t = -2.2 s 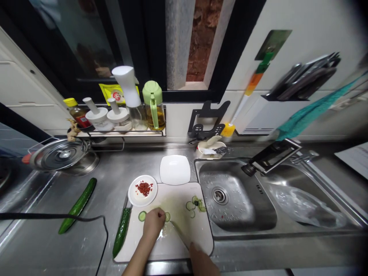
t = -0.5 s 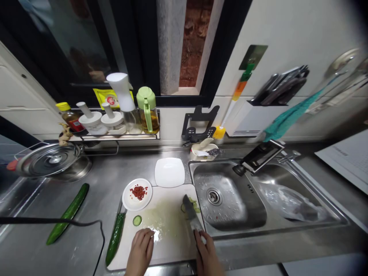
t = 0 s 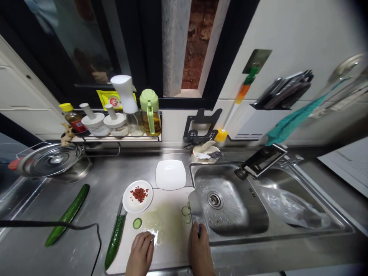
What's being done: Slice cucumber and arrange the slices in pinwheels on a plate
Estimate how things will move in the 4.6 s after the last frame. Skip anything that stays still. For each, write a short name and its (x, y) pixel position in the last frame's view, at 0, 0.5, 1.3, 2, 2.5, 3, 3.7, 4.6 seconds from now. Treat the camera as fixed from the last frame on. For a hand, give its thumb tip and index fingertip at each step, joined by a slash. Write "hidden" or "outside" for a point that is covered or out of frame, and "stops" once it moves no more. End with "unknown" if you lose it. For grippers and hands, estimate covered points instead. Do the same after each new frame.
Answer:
kitchen knife with black handle: (197, 217) (196, 213) (194, 204) stops
white square plate: (171, 175) (171, 175) (171, 174) (173, 177) (171, 201) (171, 206) (170, 213) (171, 210)
left hand: (152, 242)/(154, 237) (152, 241)/(154, 237) (157, 179)/(156, 180) (155, 183)/(155, 184) (152, 208)/(153, 208) (151, 213)/(153, 213) (151, 221)/(153, 221) (133, 225)/(135, 221)
right hand: (200, 240)/(194, 224) (197, 237)/(193, 222) (189, 175)/(188, 174) (189, 178)/(187, 177) (191, 202)/(188, 198) (191, 207)/(189, 205) unknown

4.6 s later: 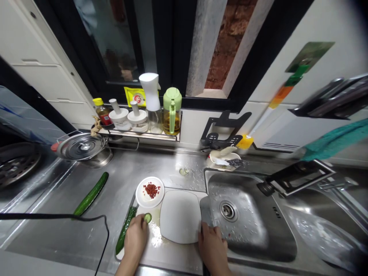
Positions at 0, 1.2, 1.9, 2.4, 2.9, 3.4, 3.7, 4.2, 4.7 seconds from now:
thin cucumber slice: (148, 218) (164, 221) (177, 216) (182, 214) (183, 202) (182, 198) stops
left hand: (143, 220)/(145, 216) (161, 222)/(160, 224) (176, 207)/(174, 217) (181, 212)/(180, 209) (179, 196)/(182, 197) (179, 192)/(179, 193) (179, 192)/(180, 194) (179, 196)/(181, 196) (179, 196)/(182, 196)
right hand: (203, 233)/(200, 227) (179, 226)/(172, 216) (181, 220)/(180, 223) (186, 218)/(185, 220) (187, 205)/(188, 204) (187, 201)/(185, 201) (187, 201)/(184, 201) (187, 214)/(180, 204) (187, 213)/(181, 204)

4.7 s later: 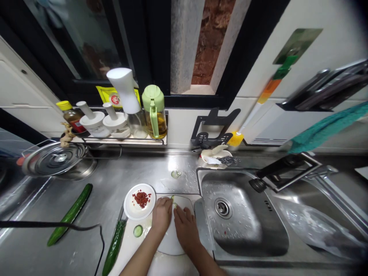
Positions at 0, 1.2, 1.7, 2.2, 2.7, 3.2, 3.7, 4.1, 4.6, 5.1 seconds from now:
thin cucumber slice: hidden (138, 230) (139, 230) (165, 234) (171, 233) (173, 214) (174, 204) stops
left hand: (171, 202)/(174, 201) (133, 235)/(136, 229) (141, 232)/(138, 238) (164, 230)/(160, 232) (171, 226)/(170, 226) (169, 213)/(168, 213) (167, 205)/(169, 206) (168, 205)/(170, 205) (168, 205)/(170, 204) (168, 204)/(172, 207)
right hand: (180, 220)/(173, 210) (184, 242)/(177, 234) (177, 238)/(170, 234) (168, 230)/(167, 232) (174, 231)/(173, 232) (180, 211)/(178, 215) (179, 199)/(177, 202) stops

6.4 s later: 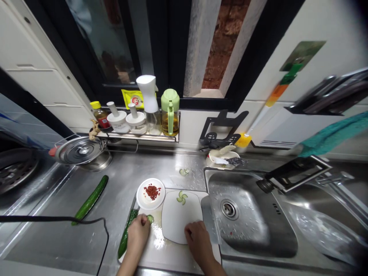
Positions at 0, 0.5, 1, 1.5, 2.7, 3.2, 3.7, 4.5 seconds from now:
thin cucumber slice: (150, 219) (160, 221) (176, 225) (185, 226) (195, 214) stops
left hand: (146, 220)/(147, 223) (159, 222)/(156, 225) (178, 222)/(174, 223) (186, 223)/(185, 220) (188, 215)/(192, 216) (189, 215)/(192, 217) (189, 215)/(192, 217) (170, 217)/(174, 216)
right hand: (189, 229)/(186, 234) (181, 228)/(177, 224) (181, 223)/(179, 225) (190, 227)/(188, 229) (199, 209)/(197, 211) (203, 218)/(200, 216) (205, 226)/(199, 215) (199, 229)/(196, 220)

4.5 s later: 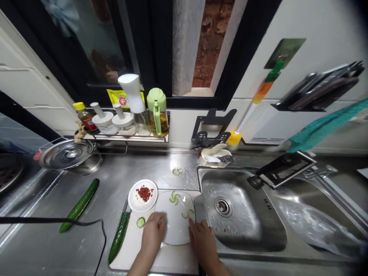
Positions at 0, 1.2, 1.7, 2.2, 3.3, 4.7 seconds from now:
thin cucumber slice: (141, 222) (152, 227) (178, 234) (183, 224) (188, 212) (188, 216)
left hand: (162, 218)/(166, 216) (150, 226)/(149, 230) (176, 225)/(174, 236) (183, 224)/(180, 221) (183, 211)/(185, 212) (139, 222)/(140, 221)
right hand: (192, 228)/(188, 219) (176, 235)/(172, 234) (182, 229)/(180, 234) (190, 233)/(188, 230) (193, 218)/(190, 221) (189, 233)/(185, 237)

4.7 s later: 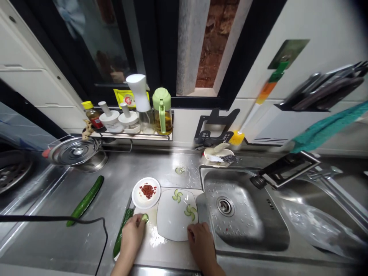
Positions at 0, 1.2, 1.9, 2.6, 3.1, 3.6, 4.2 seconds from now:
thin cucumber slice: (145, 218) (145, 218) (172, 230) (175, 226) (176, 228) (175, 230) (175, 231)
left hand: (143, 218)/(144, 217) (142, 220)/(142, 225) (173, 226)/(169, 227) (175, 223)/(173, 222) (171, 223)/(174, 223) (169, 224)/(173, 226) (170, 223)/(173, 227)
right hand: (191, 230)/(188, 234) (186, 234)/(183, 238) (176, 226)/(173, 227) (178, 227)/(176, 229) (184, 228)/(181, 229) (182, 229)/(178, 231) (179, 241)/(174, 235)

